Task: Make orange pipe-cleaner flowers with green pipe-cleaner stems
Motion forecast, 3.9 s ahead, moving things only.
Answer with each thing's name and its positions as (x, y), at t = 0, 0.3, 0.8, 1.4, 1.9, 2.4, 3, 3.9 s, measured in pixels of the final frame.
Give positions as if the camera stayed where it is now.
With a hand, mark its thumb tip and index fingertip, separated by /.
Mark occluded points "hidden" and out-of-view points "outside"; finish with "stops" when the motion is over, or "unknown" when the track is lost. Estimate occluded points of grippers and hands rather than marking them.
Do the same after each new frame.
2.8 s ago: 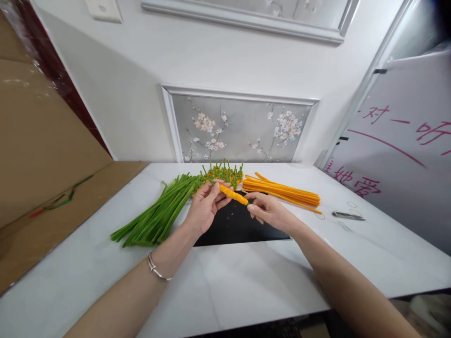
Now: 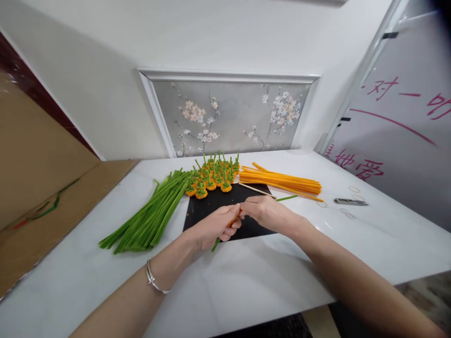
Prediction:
coiled orange pipe cleaner: (234, 219) (229, 207) (223, 199) (235, 217) (235, 214) (228, 200) (231, 193) (224, 185)
green pipe-cleaner stem: (247, 207) (246, 197) (242, 193) (246, 206) (246, 204) (243, 190) (246, 183) (246, 180)
left hand: (245, 203)/(242, 218) (235, 197)/(233, 211) (222, 192)/(226, 203) (240, 203)/(241, 221) (240, 202)/(237, 217) (230, 202)/(238, 194) (237, 207)/(239, 200) (229, 195)/(228, 194)
right hand: (244, 211)/(241, 216) (263, 198)/(252, 192) (252, 207)/(242, 207) (246, 205)/(241, 206) (246, 208)/(241, 205) (253, 194)/(242, 192) (250, 198)/(246, 203) (247, 211)/(247, 218)

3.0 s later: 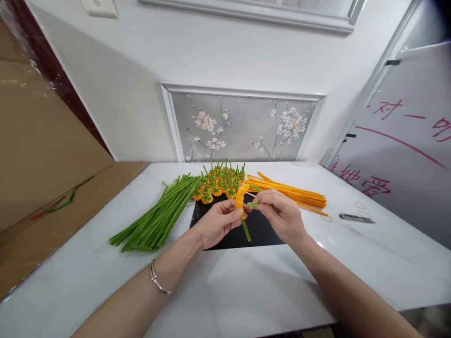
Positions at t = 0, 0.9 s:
coiled orange pipe cleaner: (240, 199) (234, 191)
left hand: (245, 213)/(247, 207) (238, 200)/(237, 199)
right hand: (259, 204)/(254, 209) (255, 218)/(255, 224)

